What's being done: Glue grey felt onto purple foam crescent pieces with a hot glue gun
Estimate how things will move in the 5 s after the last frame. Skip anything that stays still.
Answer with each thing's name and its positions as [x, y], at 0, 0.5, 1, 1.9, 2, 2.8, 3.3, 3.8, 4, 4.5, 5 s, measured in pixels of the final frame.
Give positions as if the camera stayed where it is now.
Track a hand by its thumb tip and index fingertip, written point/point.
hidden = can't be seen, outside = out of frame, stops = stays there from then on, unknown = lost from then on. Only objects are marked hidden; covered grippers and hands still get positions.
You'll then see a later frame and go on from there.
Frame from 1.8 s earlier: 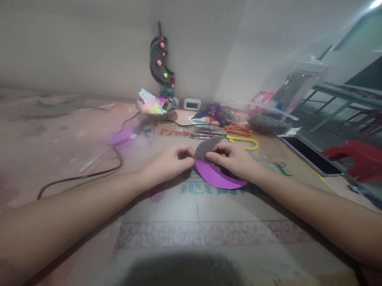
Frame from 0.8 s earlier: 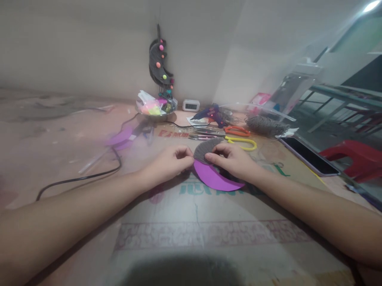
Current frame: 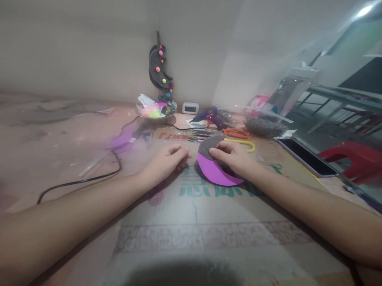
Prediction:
left hand: [189, 151]/[188, 160] [197, 160]/[194, 163] [194, 162]/[192, 164] [197, 161]/[194, 164] [195, 161]/[193, 164] [191, 163]/[194, 163] [195, 162]/[193, 164] [192, 163]/[192, 164] [191, 162]/[194, 162] [194, 162]/[192, 164] [191, 159]/[192, 161]
right hand: [208, 150]/[215, 158] [206, 153]/[212, 160] [205, 155]/[211, 161] [206, 156]/[212, 161] [206, 156]/[212, 161] [206, 156]/[211, 161] [206, 156]/[211, 162] [204, 157]/[210, 163] [206, 155]/[212, 161] stops

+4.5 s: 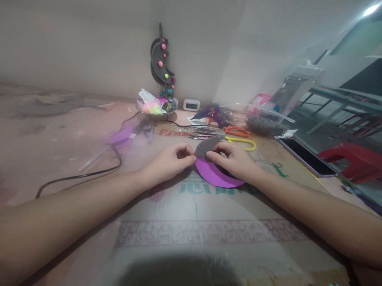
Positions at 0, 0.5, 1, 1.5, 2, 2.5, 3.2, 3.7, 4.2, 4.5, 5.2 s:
left hand: [195, 159]/[193, 161] [192, 156]/[193, 158] [196, 157]/[194, 160] [193, 161]/[192, 161] [196, 158]/[194, 159] [194, 159]/[193, 161] [199, 159]/[195, 161] [194, 160]/[192, 161] [190, 157]/[190, 159] [186, 151]/[185, 154] [200, 152]/[196, 155]

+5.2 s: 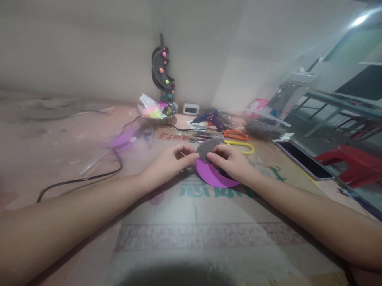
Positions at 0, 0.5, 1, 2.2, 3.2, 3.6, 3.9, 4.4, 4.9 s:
purple crescent partly wrapped in grey yarn: [206, 164] [206, 162] [200, 162] [200, 157] [202, 163] [201, 161] [202, 163] [203, 167] [200, 167]
left hand: [199, 156]/[195, 158] [198, 153]/[194, 161] [195, 150]/[188, 159] [194, 147]/[188, 156] [197, 153]/[193, 163] [197, 154]/[191, 162] [198, 156]/[192, 164] [199, 160]/[190, 168] [198, 157]/[190, 166]
right hand: [207, 154]/[213, 161] [205, 152]/[212, 159] [209, 153]/[207, 161] [210, 151]/[213, 157] [204, 160]/[208, 164] [208, 151]/[207, 159] [206, 156]/[209, 163] [205, 158]/[209, 161] [216, 143]/[216, 154]

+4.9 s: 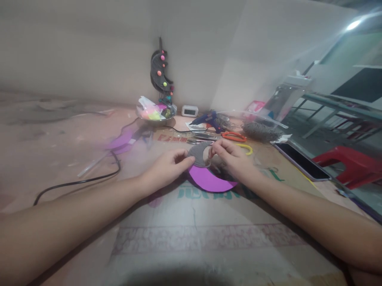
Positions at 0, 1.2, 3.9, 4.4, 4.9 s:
purple crescent partly wrapped in grey yarn: [198, 168] [197, 164] [201, 157] [201, 153] [199, 152]
left hand: [196, 159]/[188, 168] [194, 154]/[186, 164] [191, 151]/[195, 152] [191, 146]/[189, 158] [192, 147]/[188, 156]
right hand: [214, 145]/[214, 156] [205, 158]/[210, 163] [210, 152]/[208, 168] [206, 153]/[209, 166] [202, 157]/[207, 169]

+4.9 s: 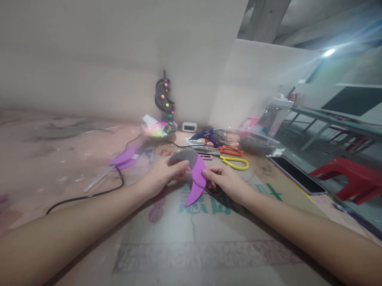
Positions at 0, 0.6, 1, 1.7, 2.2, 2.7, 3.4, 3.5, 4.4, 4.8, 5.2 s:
purple crescent partly wrapped in grey yarn: [198, 167] [193, 169] [192, 169] [192, 169] [189, 169] stops
blue hot glue gun: [207, 135] [207, 135] [207, 135] [211, 131] [221, 149] [217, 172] [213, 173] stops
left hand: [191, 163]/[187, 171] [188, 159]/[183, 169] [187, 161]/[183, 170] [186, 161]/[182, 171] [183, 159]/[181, 170] [184, 160]/[179, 162] [182, 160]/[179, 163] stops
right hand: [200, 171]/[206, 183] [207, 162]/[208, 168] [222, 144]/[221, 138] [208, 139]/[212, 141] [217, 158]/[216, 160] [213, 179]/[212, 179] [211, 179]/[215, 181] [210, 179]/[215, 181] [206, 180]/[217, 183] [207, 181]/[216, 183] [209, 179]/[214, 179]

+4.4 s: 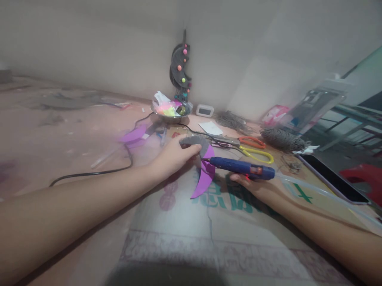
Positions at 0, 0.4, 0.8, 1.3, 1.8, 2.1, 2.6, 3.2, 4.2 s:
blue hot glue gun: [241, 168] [241, 167] [243, 166] [245, 164] [245, 164] [246, 163] [248, 163] [250, 161] [253, 159]
right hand: [226, 172]/[237, 176] [227, 173]/[236, 176] [229, 171]/[234, 171] [231, 167]/[240, 172] [233, 168]/[239, 169] [234, 167]/[238, 170] [235, 167]/[241, 172] [237, 165]/[240, 168] [238, 163]/[243, 166]

